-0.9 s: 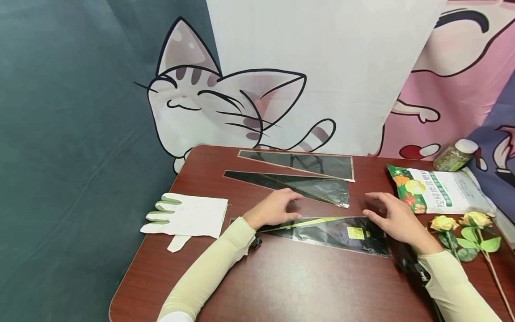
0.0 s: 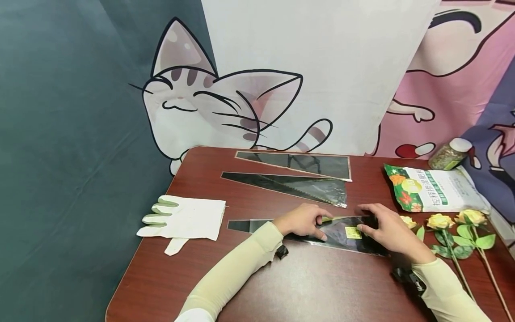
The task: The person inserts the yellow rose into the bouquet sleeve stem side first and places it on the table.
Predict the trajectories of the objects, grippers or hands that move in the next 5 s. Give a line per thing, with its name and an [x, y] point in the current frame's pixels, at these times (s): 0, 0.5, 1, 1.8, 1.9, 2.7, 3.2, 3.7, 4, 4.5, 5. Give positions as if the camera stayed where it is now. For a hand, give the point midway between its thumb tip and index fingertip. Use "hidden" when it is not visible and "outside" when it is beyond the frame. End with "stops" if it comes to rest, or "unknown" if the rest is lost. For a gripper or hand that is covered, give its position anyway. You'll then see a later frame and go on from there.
black and clear bouquet sleeve with yellow stripe: [330, 234] [330, 233] [329, 234] [330, 233] [330, 232] [306, 227] stops
left hand: [332, 230] [330, 231] [330, 231] [330, 231] [331, 231] [370, 236] [374, 236] [374, 235] stops
right hand: [359, 218] [359, 222] [363, 221] [379, 230] [379, 229] [380, 227] [379, 226] [377, 231] [374, 232] [371, 232] [377, 229]

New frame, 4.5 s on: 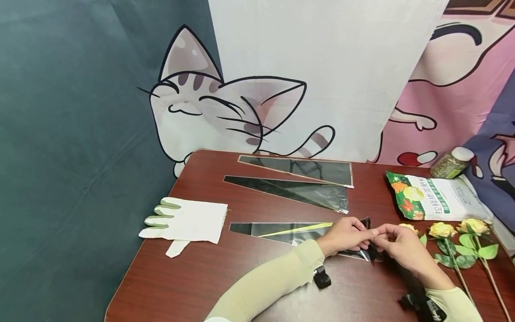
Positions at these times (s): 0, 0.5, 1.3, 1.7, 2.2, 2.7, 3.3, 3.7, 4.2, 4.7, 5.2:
yellow rose: [410, 228] [410, 228] [410, 228] [410, 228] [410, 228] [410, 228] [410, 228] [410, 250] [412, 245] [412, 230] [407, 210]
right hand: [372, 238] [378, 235] [383, 236] [389, 238] [410, 245] [428, 259] [425, 283] [421, 292] [422, 292] [417, 271] [403, 243]

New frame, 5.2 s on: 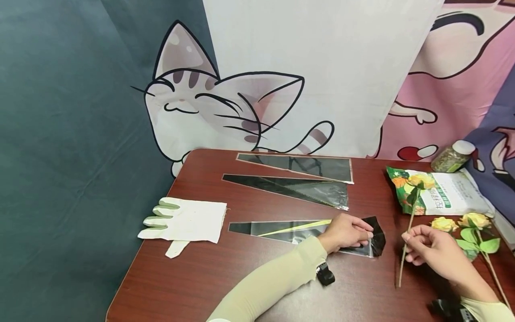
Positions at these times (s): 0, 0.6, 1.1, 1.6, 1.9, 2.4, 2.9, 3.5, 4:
yellow rose: [412, 215] [412, 196] [426, 198] [433, 200] [437, 201] [444, 200] [449, 201] [433, 202] [425, 204]
left hand: [375, 236] [375, 235] [375, 234] [376, 233] [376, 231] [377, 226] [378, 225] [383, 221] [380, 217]
right hand: [404, 240] [399, 214] [405, 211] [406, 212] [406, 212] [412, 210] [416, 212] [402, 212] [391, 213]

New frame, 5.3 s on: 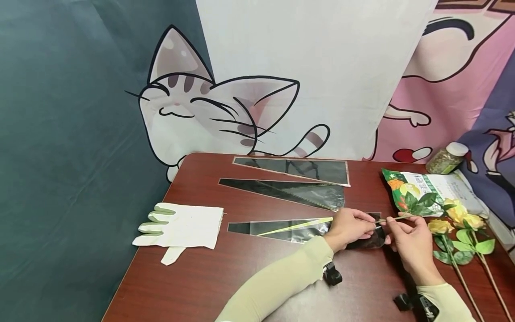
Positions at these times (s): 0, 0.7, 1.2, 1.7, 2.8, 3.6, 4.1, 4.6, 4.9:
yellow rose: [416, 212] [410, 211] [407, 211] [405, 209] [401, 218] stops
left hand: [377, 226] [377, 221] [376, 217] stops
right hand: [395, 217] [390, 216] [387, 214] [400, 213] [395, 217] [398, 217] [404, 215] stops

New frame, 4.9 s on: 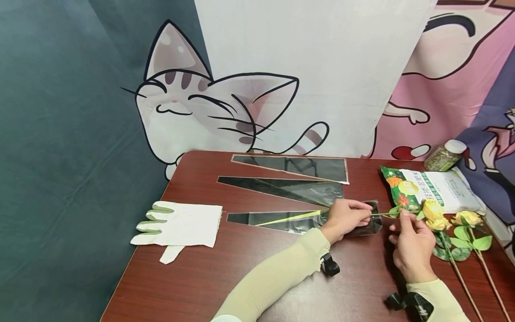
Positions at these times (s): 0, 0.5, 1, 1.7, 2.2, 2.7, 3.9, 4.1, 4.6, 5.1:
yellow rose: [397, 214] [392, 214] [385, 214] stops
right hand: [402, 210] [397, 214] [392, 215] [385, 215] [395, 212] [394, 212] [393, 214] [400, 216] [401, 217] [397, 219]

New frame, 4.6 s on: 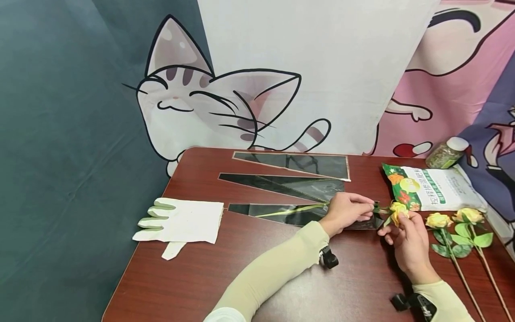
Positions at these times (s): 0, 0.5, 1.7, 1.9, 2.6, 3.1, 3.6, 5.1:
yellow rose: [382, 210] [383, 213] [382, 215] [381, 216] [380, 214] [379, 216] [321, 213] [321, 216]
left hand: [376, 206] [378, 206] [383, 210] [383, 211] [380, 208] [382, 209] [383, 211] [385, 216]
right hand: [402, 215] [398, 216] [381, 221] [378, 220] [386, 213] [383, 216] [377, 217] [379, 221]

